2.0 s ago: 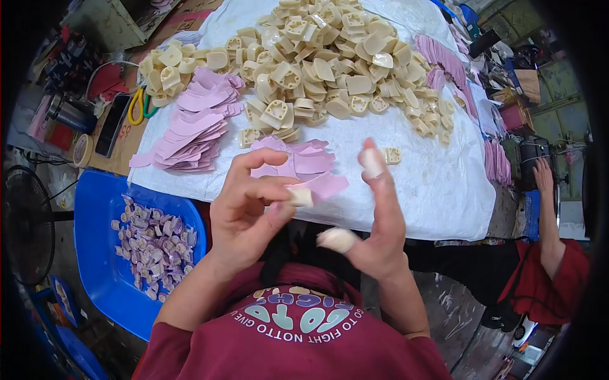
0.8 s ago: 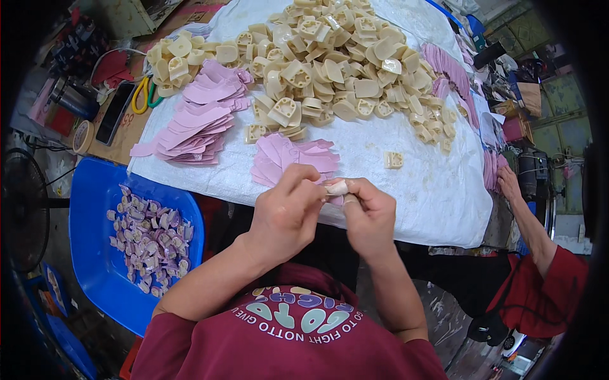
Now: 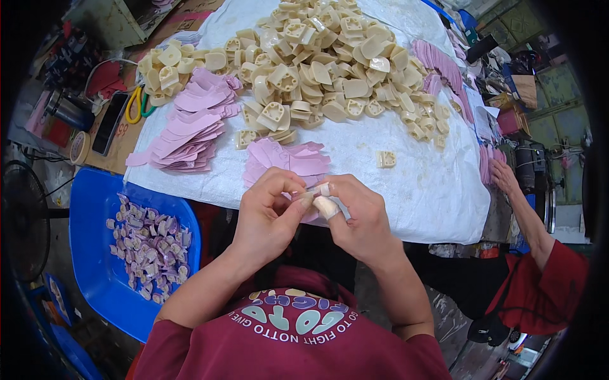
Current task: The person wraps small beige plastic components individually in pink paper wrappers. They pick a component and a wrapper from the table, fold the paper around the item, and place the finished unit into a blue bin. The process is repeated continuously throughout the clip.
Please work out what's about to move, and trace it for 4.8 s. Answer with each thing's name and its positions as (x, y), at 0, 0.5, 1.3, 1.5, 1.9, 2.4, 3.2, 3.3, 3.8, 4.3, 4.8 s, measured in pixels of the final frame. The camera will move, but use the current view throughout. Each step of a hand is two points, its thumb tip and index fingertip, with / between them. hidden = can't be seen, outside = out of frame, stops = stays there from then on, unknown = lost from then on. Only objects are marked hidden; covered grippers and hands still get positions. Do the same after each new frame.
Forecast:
beige plastic component: (310, 197) (325, 179) (296, 199) (296, 199) (303, 189) (316, 199) (319, 202) (324, 206) (349, 217) (337, 235) (345, 253)
pink wrapper strip: (310, 211) (314, 172) (294, 190) (301, 185) (298, 184) (314, 199) (316, 210) (324, 214) (346, 226) (336, 244) (345, 249)
left hand: (308, 200)/(305, 199) (311, 186)/(309, 159) (292, 166)/(292, 139) (292, 169)/(293, 141) (296, 183)/(292, 143) (316, 222)/(298, 138) (312, 215)/(315, 186) (318, 219)/(316, 192) (357, 227)/(339, 210) (333, 241)/(324, 228) (341, 274)/(348, 243)
right hand: (327, 202)/(327, 193) (340, 189)/(344, 180) (305, 185)/(294, 163) (301, 194)/(289, 168) (309, 198)/(304, 168) (320, 194)/(311, 158) (337, 191)/(329, 183) (350, 195)/(337, 187) (370, 206)/(360, 191) (352, 242)/(348, 212) (354, 246)/(334, 251)

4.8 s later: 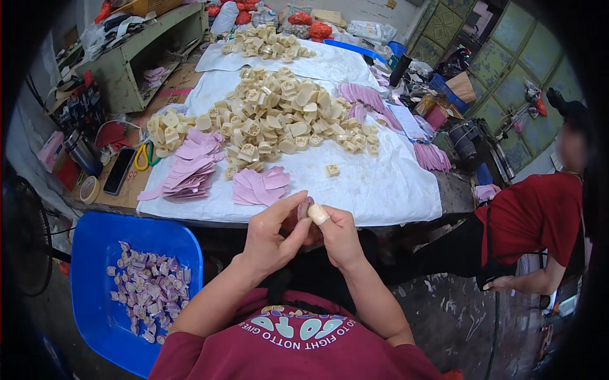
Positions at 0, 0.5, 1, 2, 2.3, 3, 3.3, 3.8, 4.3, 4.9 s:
beige plastic component: (306, 209) (299, 220) (292, 222) (253, 228) (179, 239) hidden hidden hidden hidden hidden
pink wrapper strip: (305, 206) (293, 218) (290, 219) (250, 225) (176, 238) hidden hidden hidden hidden hidden
beige plastic component: (332, 170) (332, 170) (332, 170) (332, 170) (332, 170) (332, 170) (332, 170) (338, 173) (243, 215) (246, 201)
left hand: (308, 222)/(303, 192) (294, 228)/(290, 220) (291, 229)/(289, 224) (246, 231)/(244, 228) (177, 245)/(175, 235) (259, 206)/(256, 212) (265, 207)/(268, 219) (253, 186)/(264, 182) (244, 184)/(256, 180) (241, 179)/(254, 177)
right hand: (313, 207)/(301, 218) (332, 196)/(314, 213) (302, 216)/(297, 216) (261, 224)/(262, 228) (260, 219)/(263, 201) (275, 207)/(279, 201) (283, 214)/(285, 205) (342, 179)/(344, 166) (249, 224)/(252, 199) (258, 213)/(246, 187)

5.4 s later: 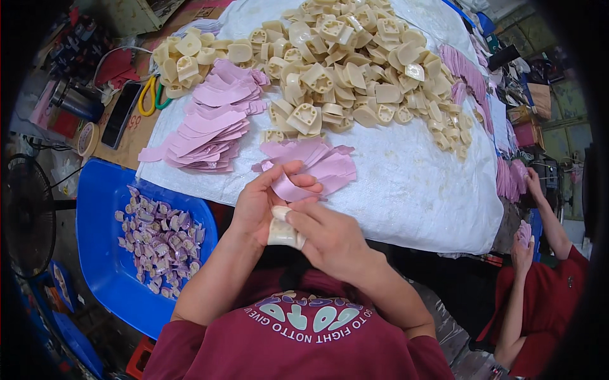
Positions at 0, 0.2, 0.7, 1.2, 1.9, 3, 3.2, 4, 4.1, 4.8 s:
beige plastic component: (285, 231) (312, 168) (380, 130) (340, 208) (333, 210) (326, 218) (328, 218) (329, 206) (329, 203) (338, 205)
pink wrapper strip: (288, 188) (286, 191) (272, 181) (307, 187) (322, 193) (308, 195) (310, 197) (324, 193) (324, 196) (325, 214)
left hand: (278, 168)/(299, 167) (276, 164)/(297, 165) (244, 165)/(260, 152) (289, 175)/(312, 162) (304, 194)/(326, 178) (288, 186)/(313, 175) (292, 189)/(319, 179) (308, 197)/(323, 190) (313, 202)/(321, 189) (323, 202)/(329, 198)
right hand: (299, 236)/(288, 209) (306, 179)/(302, 153) (380, 141)/(370, 125) (345, 215)/(358, 199) (345, 219)/(356, 211) (333, 226)/(347, 215) (338, 224)/(351, 216) (338, 218)/(345, 208) (336, 214)/(343, 204) (332, 214)/(340, 210)

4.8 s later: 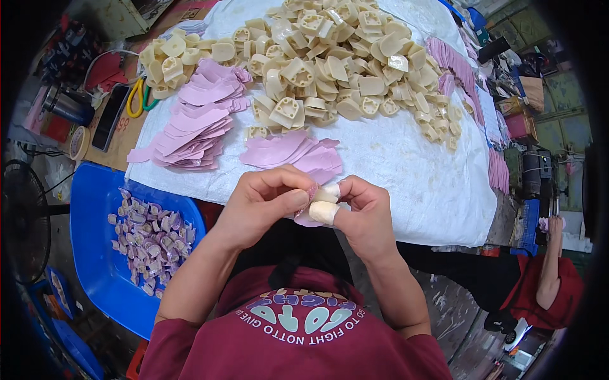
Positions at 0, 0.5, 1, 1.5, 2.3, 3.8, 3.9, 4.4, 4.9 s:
beige plastic component: (323, 198) (325, 198) (319, 224) (313, 188) (314, 199) (297, 194) (292, 191) (313, 194) (313, 192)
pink wrapper strip: (309, 207) (309, 202) (341, 211) (312, 178) (313, 193) (300, 182) (298, 180) (298, 203) (302, 195)
left hand: (305, 194)/(312, 191) (310, 210)/(308, 199) (305, 234)/(310, 226) (305, 202)/(306, 195) (308, 206)/(305, 203) (292, 166)/(292, 136) (286, 167)/(296, 142) (293, 183)/(301, 143) (302, 200)/(291, 145)
right hand: (317, 207)/(325, 203) (318, 213)/(336, 196) (352, 222)/(344, 194) (332, 209)/(325, 185) (325, 207)/(329, 190) (299, 198)/(294, 165) (299, 200)/(293, 164) (322, 204)/(316, 169) (313, 208)/(306, 162)

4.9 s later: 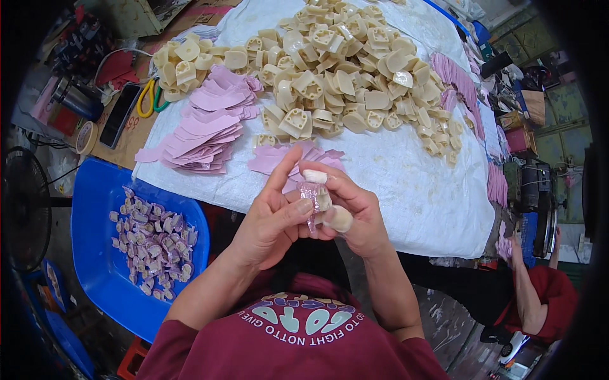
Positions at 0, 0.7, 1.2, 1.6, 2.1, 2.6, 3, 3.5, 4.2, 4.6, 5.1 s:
beige plastic component: (319, 199) (316, 215) (318, 206) (317, 192) (308, 192) hidden hidden hidden hidden hidden hidden
pink wrapper strip: (308, 201) (318, 224) (314, 219) (316, 203) (309, 182) hidden hidden hidden hidden hidden hidden
pink wrapper strip: hidden hidden hidden hidden hidden (286, 157) (275, 156) (301, 146) (285, 164) (313, 159) (384, 147)
beige plastic component: (354, 122) (354, 122) (354, 122) (354, 122) (354, 122) (354, 122) (354, 122) (354, 120) (354, 119) (396, 160) (404, 191)
left hand: (309, 206)/(299, 154) (304, 226)/(322, 183) (318, 218)/(312, 193) (327, 201)/(308, 183) (314, 202)/(299, 182) (156, 198)/(135, 184) (289, 202)/(284, 182) (296, 195)/(291, 178) (266, 154)/(280, 142) (292, 148)/(313, 140) (377, 132)/(387, 134)
right hand: (318, 214)/(313, 170) (343, 202)/(330, 196) (335, 194)/(325, 182) (337, 176)/(321, 166) (317, 194)/(312, 169) (304, 174)/(299, 164) (300, 167)/(299, 162) (327, 151)/(326, 148) (361, 130)/(361, 114) (396, 173)/(404, 159) (406, 197)/(412, 185)

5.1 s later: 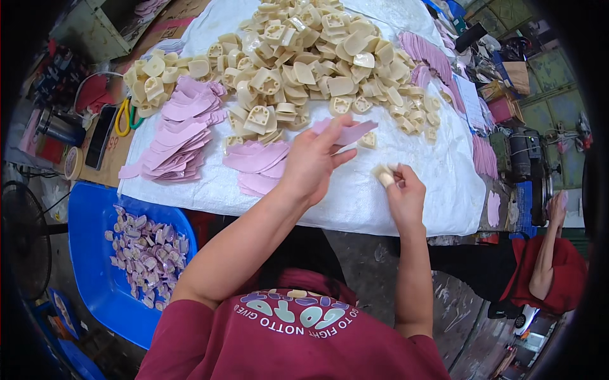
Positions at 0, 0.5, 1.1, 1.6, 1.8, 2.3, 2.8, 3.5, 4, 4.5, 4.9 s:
pink wrapper strip: (348, 132) (273, 174) (276, 176) (285, 181) (279, 191) (279, 206) (276, 211) (302, 207) (295, 195) (290, 209) (286, 197)
beige plastic component: (383, 174) (288, 192) (290, 186) (290, 190) (291, 202) (292, 197) (289, 200) (289, 213) (284, 194) (287, 198) (284, 204)
left hand: (338, 117)/(351, 118) (256, 164)/(279, 150) (265, 180)/(282, 169) (280, 193)/(287, 186) (278, 196)/(281, 198) (273, 194)/(282, 190) (275, 203)/(276, 195) (277, 230)/(282, 221) (280, 205)/(280, 200) (291, 201)/(285, 195) (283, 209)/(283, 205)
right hand: (386, 180)/(391, 167) (302, 199)/(313, 186) (307, 197)/(315, 189) (304, 204)/(305, 194) (312, 207)/(316, 200) (294, 206)/(303, 197) (287, 210)/(302, 201) (325, 216)/(310, 201) (317, 207)/(305, 190) (306, 198)/(304, 183) (302, 202)/(300, 194)

